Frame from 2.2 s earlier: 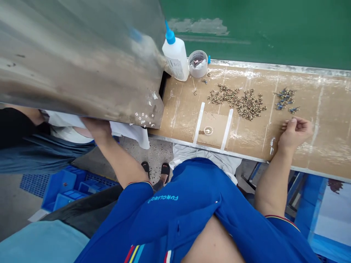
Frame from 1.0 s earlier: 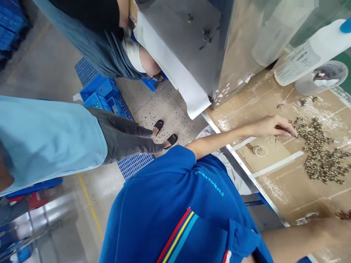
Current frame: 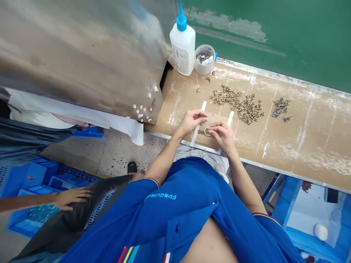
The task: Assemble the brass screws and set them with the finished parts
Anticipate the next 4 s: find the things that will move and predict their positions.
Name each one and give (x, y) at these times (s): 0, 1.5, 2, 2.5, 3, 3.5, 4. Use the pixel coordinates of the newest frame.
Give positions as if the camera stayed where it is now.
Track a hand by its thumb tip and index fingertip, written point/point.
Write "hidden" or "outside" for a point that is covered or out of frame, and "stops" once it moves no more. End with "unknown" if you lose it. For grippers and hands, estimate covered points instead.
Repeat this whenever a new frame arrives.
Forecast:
thin wooden glue pick: (208, 130) (215, 117) (214, 118) (215, 116) (214, 125) hidden hidden
left hand: (211, 121)/(207, 119) (210, 122)/(212, 121) (210, 122)/(212, 122) (210, 122)/(211, 122) (210, 122)/(211, 121) (210, 121)/(209, 119) (216, 117)/(214, 115)
right hand: (208, 130)/(207, 132) (219, 114)/(216, 116) (215, 115)/(213, 119) (218, 116)/(216, 119) (215, 128)/(212, 125) (230, 110)/(228, 111) (232, 110)/(228, 112)

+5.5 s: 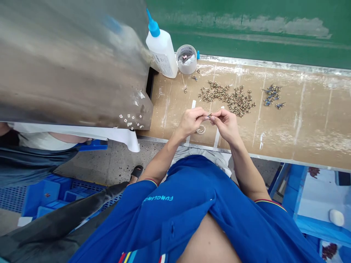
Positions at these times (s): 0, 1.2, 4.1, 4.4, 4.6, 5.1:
small blue-grey screw stem: hidden hidden (103, 151) (153, 137) (173, 125) (192, 120)
left hand: (209, 116)/(207, 121) (208, 121)/(205, 126) (104, 154)/(102, 147) (151, 141)/(157, 136) (173, 127)/(175, 124) (193, 123)/(192, 122)
right hand: (209, 116)/(211, 119) (208, 121)/(211, 124) (282, 109)/(284, 111) (279, 107)/(281, 114) (271, 115)/(273, 120) (214, 128)/(214, 125)

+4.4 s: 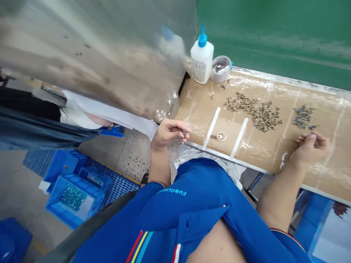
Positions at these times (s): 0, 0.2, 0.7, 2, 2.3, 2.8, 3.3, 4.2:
thin wooden glue pick: hidden hidden hidden (236, 126) (234, 119) (232, 118) (232, 119) (224, 131)
small blue-grey screw stem: (185, 134) (202, 126) (216, 124) (225, 123) stops
left hand: (185, 136)/(187, 133) (204, 128)/(203, 125) (218, 128)/(216, 126) (227, 125)/(225, 123) stops
right hand: (310, 128)/(312, 136) (300, 135)/(301, 140) (237, 136)/(235, 134) (240, 124)/(237, 127) (239, 115)/(235, 119) (234, 116)/(231, 121) (235, 117)/(233, 121) (226, 133)/(224, 131)

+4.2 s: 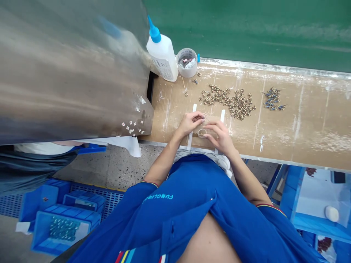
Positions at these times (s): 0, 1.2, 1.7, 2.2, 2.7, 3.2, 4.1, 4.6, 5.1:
small blue-grey screw stem: (204, 118) (210, 118) (210, 118) (211, 118) (209, 121) (211, 121) (210, 122) (210, 125) (209, 129)
small brass cap: hidden (214, 116) (213, 116) (213, 116) (211, 120) (213, 120) (212, 121) (211, 125) (211, 128)
left hand: (205, 121)/(204, 120) (210, 119)/(208, 120) (211, 119)/(209, 121) (212, 119)/(209, 122) (207, 122)/(206, 125) (212, 122)/(211, 122) (211, 122)/(207, 125) (212, 125)/(205, 130) (213, 129)/(204, 134)
right hand: (205, 131)/(203, 128) (214, 115)/(214, 115) (212, 117)/(213, 118) (212, 118)/(213, 118) (209, 121)/(212, 124) (214, 121)/(214, 122) (211, 122)/(212, 124) (209, 125)/(213, 129) (208, 128)/(213, 132)

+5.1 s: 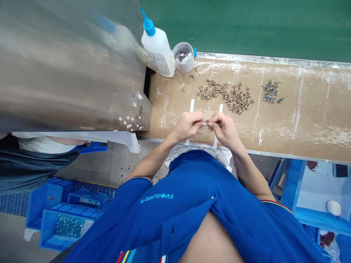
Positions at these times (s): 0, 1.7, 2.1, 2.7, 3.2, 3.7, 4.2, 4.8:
thin wooden glue pick: hidden hidden hidden hidden (200, 124) (205, 120) (204, 113) (203, 112)
small blue-grey screw stem: (206, 123) (269, 103) hidden hidden hidden hidden hidden hidden
small brass cap: (208, 122) (268, 102) hidden hidden hidden hidden hidden hidden
small blue-grey screw stem: hidden hidden hidden (190, 122) (195, 117) (200, 117) stops
right hand: (204, 122)/(210, 126) (268, 103)/(267, 105) (258, 108)/(256, 110) (203, 128)/(202, 127) (200, 124)/(197, 127) (206, 120)/(205, 123) (207, 109)/(205, 112) (204, 110)/(203, 114)

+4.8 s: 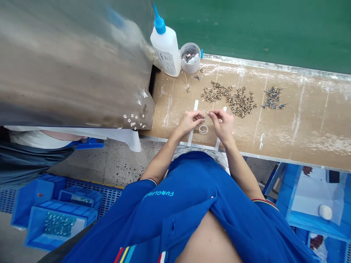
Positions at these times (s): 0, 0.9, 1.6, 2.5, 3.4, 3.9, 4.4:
small brass cap: hidden hidden hidden (215, 105) (206, 114) stops
right hand: (209, 112)/(207, 115) (212, 117)/(209, 119) (215, 102)/(212, 101) (215, 106)/(215, 107) (205, 116)/(205, 117) (204, 118)/(206, 119) (204, 114)/(207, 116)

